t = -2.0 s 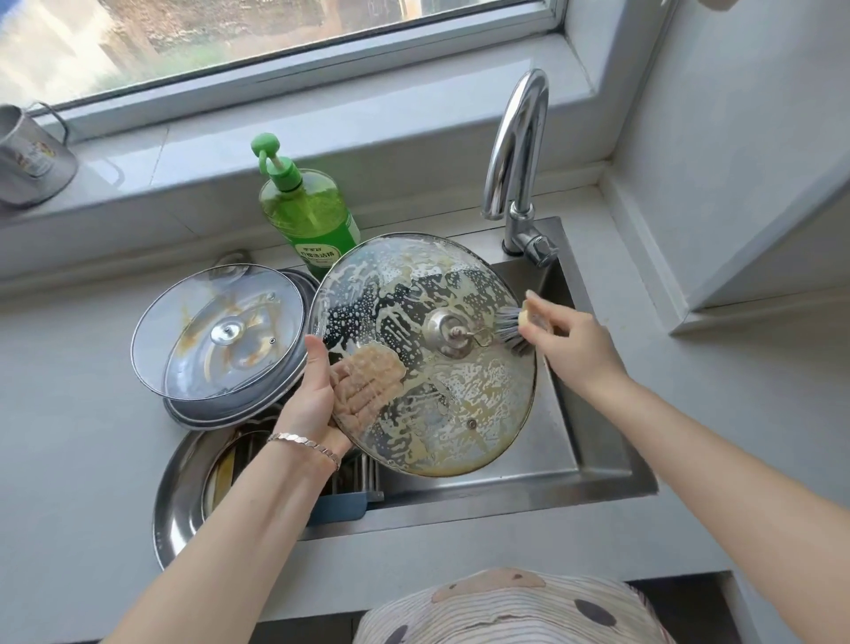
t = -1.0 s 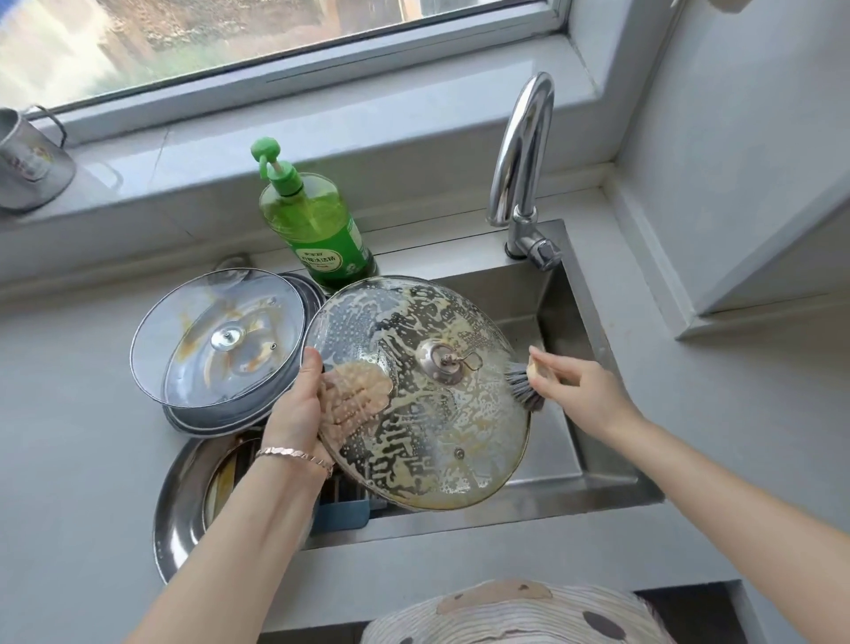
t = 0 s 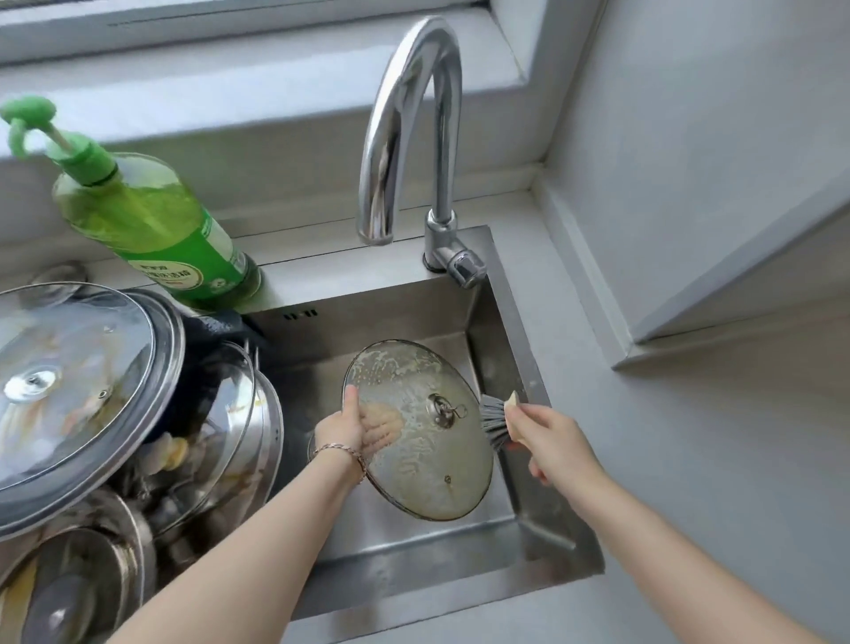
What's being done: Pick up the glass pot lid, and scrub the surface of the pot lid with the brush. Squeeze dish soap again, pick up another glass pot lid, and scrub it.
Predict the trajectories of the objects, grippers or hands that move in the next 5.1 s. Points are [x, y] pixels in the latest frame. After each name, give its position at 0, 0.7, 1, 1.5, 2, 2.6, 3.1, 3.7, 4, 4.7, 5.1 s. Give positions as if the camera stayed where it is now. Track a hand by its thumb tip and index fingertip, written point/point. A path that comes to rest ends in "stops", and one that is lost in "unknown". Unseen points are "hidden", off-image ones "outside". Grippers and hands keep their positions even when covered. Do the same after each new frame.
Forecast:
glass pot lid with ring on knob: [418, 429] [419, 454] [426, 446] stops
long-handled dish brush: [507, 420] [469, 435] [422, 415] [185, 249] [128, 230] [114, 231] [119, 233] [144, 379] [156, 398] [186, 404] [180, 399]
glass pot lid with plain steel knob: [40, 385] [40, 385] [40, 385] [40, 385] [40, 385] [40, 385] [40, 385] [40, 385] outside outside outside
left hand: [355, 382]/[379, 412] [376, 474]/[358, 474] [361, 421]/[370, 428] outside/[13, 93] [106, 85]/[115, 149] [99, 85]/[122, 150] [80, 76]/[116, 129] [1, 462]/outside outside [15, 467]/[43, 436] outside
right hand: [508, 398]/[504, 409] [464, 418]/[471, 411] [415, 397]/[423, 395] [195, 222]/[175, 271] [142, 197]/[123, 251] [135, 201]/[112, 251] [135, 200]/[124, 249] [157, 339]/[161, 397] [164, 357]/[174, 416] [195, 368]/[199, 424] [193, 359]/[194, 427]

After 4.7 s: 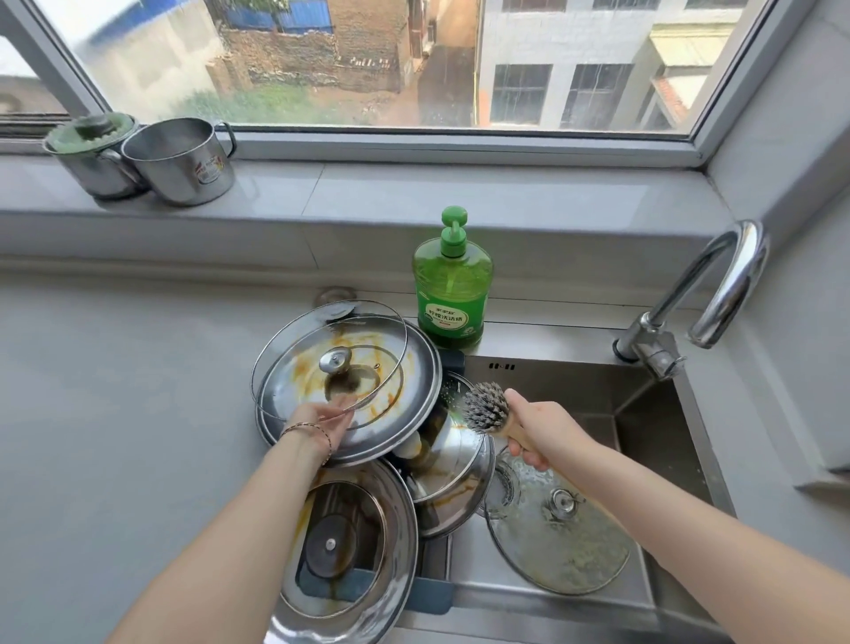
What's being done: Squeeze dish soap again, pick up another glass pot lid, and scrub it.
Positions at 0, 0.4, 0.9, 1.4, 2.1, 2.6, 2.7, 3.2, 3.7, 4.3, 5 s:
long-handled dish brush: [493, 413] [499, 409] [580, 417] [609, 496] [682, 435] [650, 435] [684, 419] [661, 411] [653, 426] [688, 449] [731, 498]
glass pot lid with plain steel knob: [331, 364] [345, 365] [502, 426] [619, 475] [681, 488] [700, 508] [704, 515] [712, 535] [705, 519] [690, 508] [608, 447]
left hand: [343, 422]/[343, 406] [339, 431]/[336, 393] [452, 484]/[456, 430] [565, 530]/[574, 429] [617, 540]/[619, 441] [639, 553]/[628, 454] [644, 556]/[638, 457] [632, 573]/[635, 473] [632, 553]/[634, 453] [621, 550]/[626, 448] [588, 524]/[561, 427]
right hand: [504, 390]/[500, 430] [513, 385]/[507, 430] [582, 402]/[579, 372] [609, 510]/[601, 455] [668, 442]/[672, 404] [643, 455]/[646, 402] [666, 432]/[675, 389] [652, 430]/[659, 375] [649, 452]/[655, 395] [671, 475]/[682, 421] [681, 467]/[688, 478]

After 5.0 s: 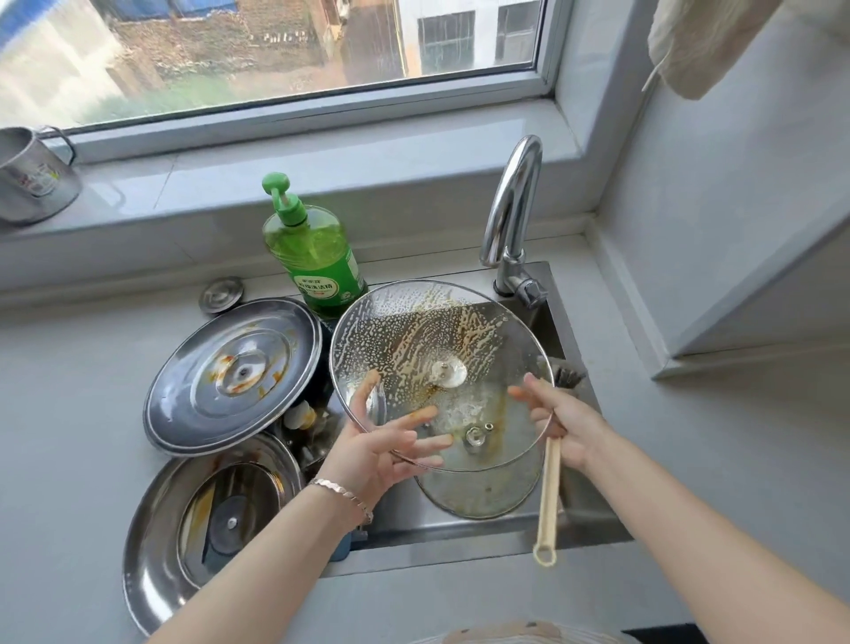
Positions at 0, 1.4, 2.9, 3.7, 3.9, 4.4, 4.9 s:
long-handled dish brush: [558, 398] [450, 375] [523, 369] [517, 405] [538, 398] [528, 416] [496, 463]
glass pot lid with plain steel knob: [441, 376] [490, 477] [475, 449] [453, 418] [449, 413] [434, 406] [424, 415]
left hand: [420, 448]/[396, 367] [430, 474]/[441, 393] [421, 464]/[430, 366] [402, 446]/[404, 348] [404, 444]/[399, 345] [386, 433]/[382, 341] [374, 443]/[367, 353]
right hand: [518, 380]/[522, 389] [435, 388]/[446, 337] [501, 385]/[525, 327] [502, 422]/[512, 368] [523, 410]/[531, 371] [510, 430]/[513, 383] [485, 482]/[474, 436]

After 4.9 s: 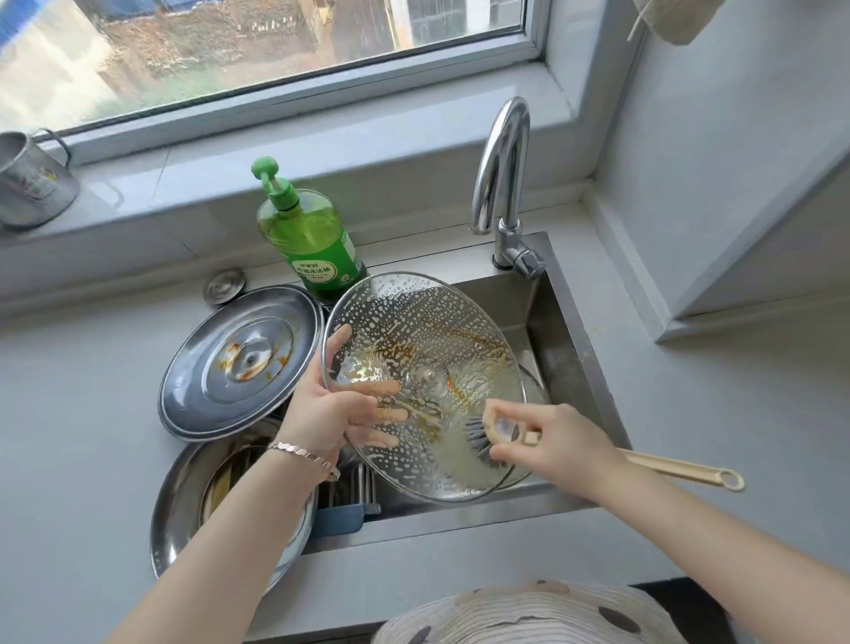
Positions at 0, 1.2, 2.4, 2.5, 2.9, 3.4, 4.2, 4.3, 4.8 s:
long-handled dish brush: [497, 429] [577, 398] [454, 357] [492, 307] [492, 306] [483, 369] [502, 376] [501, 376] [489, 353]
glass pot lid with plain steel knob: [424, 386] [452, 384] [468, 397] [469, 399] [469, 405] [430, 367] [431, 383] [430, 379] [423, 369]
left hand: [376, 415]/[364, 329] [387, 415]/[365, 356] [423, 341]/[449, 357] [420, 341]/[449, 356] [424, 343]/[450, 360] [397, 317]/[420, 327] [381, 330]/[407, 341] [373, 332]/[399, 342] [386, 329]/[409, 337]
right hand: [486, 447]/[474, 405] [538, 377]/[534, 393] [439, 373]/[442, 315] [482, 305]/[499, 265] [484, 297]/[498, 262] [472, 375]/[481, 375] [498, 355]/[491, 381] [498, 354]/[488, 376] [479, 325]/[476, 345]

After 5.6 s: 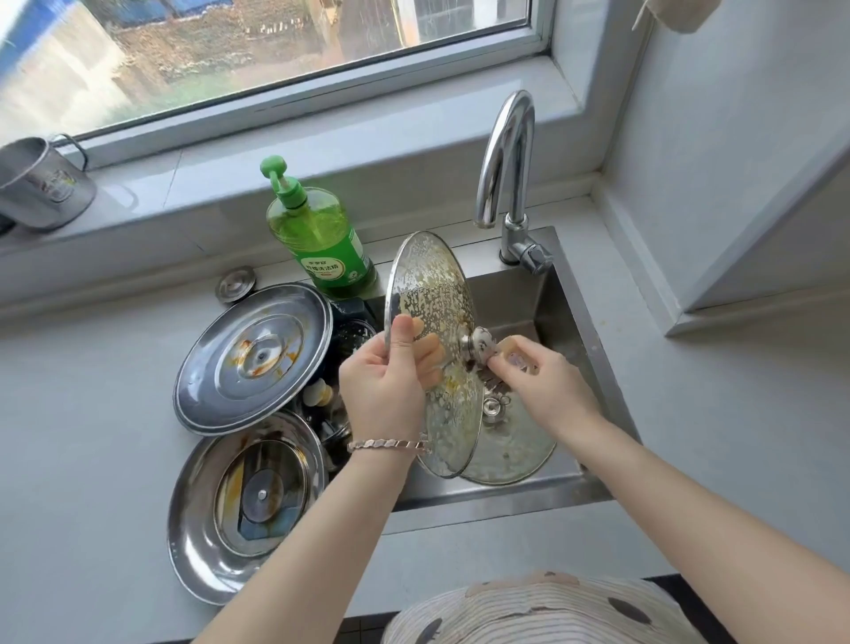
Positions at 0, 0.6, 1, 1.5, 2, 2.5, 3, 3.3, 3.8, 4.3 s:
long-handled dish brush: [505, 363] [426, 371] [422, 397] [425, 327] [421, 393] [440, 429] [472, 372] [496, 378] [523, 374] [500, 380]
glass pot lid with plain steel knob: [434, 353] [441, 368] [449, 381] [466, 417] [434, 361] [411, 357] [420, 359] [407, 358] [403, 353] [428, 369]
left hand: [401, 313]/[424, 325] [375, 317]/[408, 335] [383, 324]/[414, 346] [394, 324]/[426, 361] [355, 313]/[392, 330] [322, 318]/[362, 336] [340, 326]/[377, 340] [317, 329]/[356, 342] [306, 331]/[351, 343] [334, 326]/[375, 349]
right hand: [492, 353]/[494, 356] [411, 381]/[406, 347] [413, 414]/[406, 381] [411, 324]/[404, 305] [410, 399]/[402, 369] [428, 441]/[418, 410] [463, 362]/[464, 366] [484, 370]/[481, 366] [511, 365]/[515, 373] [490, 382]/[494, 387]

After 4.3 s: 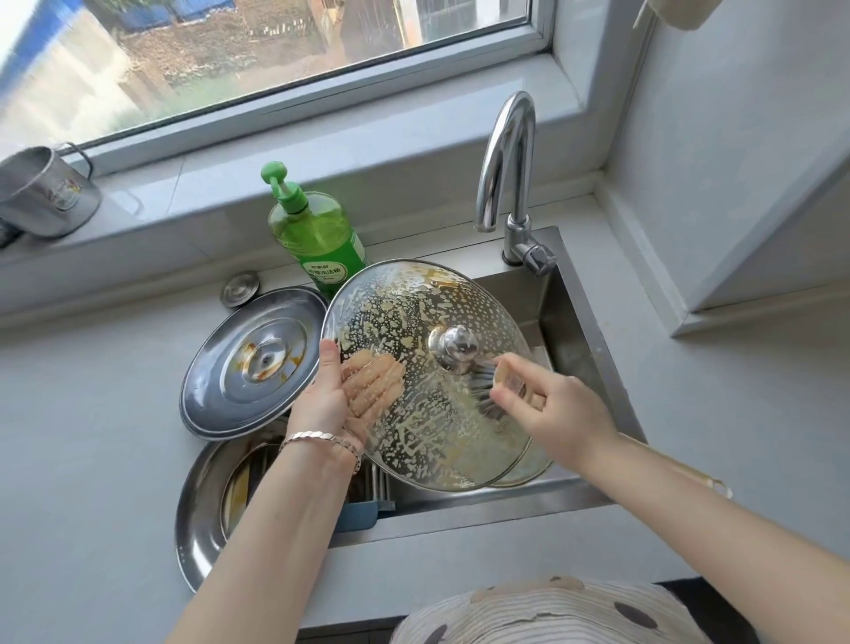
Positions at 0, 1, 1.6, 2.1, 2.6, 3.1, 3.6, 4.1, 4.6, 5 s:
long-handled dish brush: [502, 385] [552, 317] [438, 399] [502, 368] [461, 398] [506, 396] [538, 371] [516, 380] [521, 330] [527, 321]
glass pot lid with plain steel knob: [429, 374] [465, 347] [451, 359] [441, 368] [444, 367] [420, 352] [434, 364] [441, 375] [452, 372] [451, 385]
left hand: [334, 333]/[376, 355] [425, 340]/[455, 344] [361, 347]/[427, 351] [354, 357]/[421, 363] [351, 357]/[416, 360] [332, 346]/[398, 350] [333, 350]/[401, 362] [340, 347]/[407, 366] [357, 339]/[425, 367] [358, 347]/[419, 370]
right hand: [491, 387]/[496, 392] [490, 323]/[502, 337] [425, 411]/[439, 365] [483, 346]/[488, 335] [444, 406]/[444, 383] [488, 390]/[493, 388] [528, 366]/[530, 361] [505, 381]/[505, 377] [512, 322]/[518, 335] [508, 304]/[506, 307]

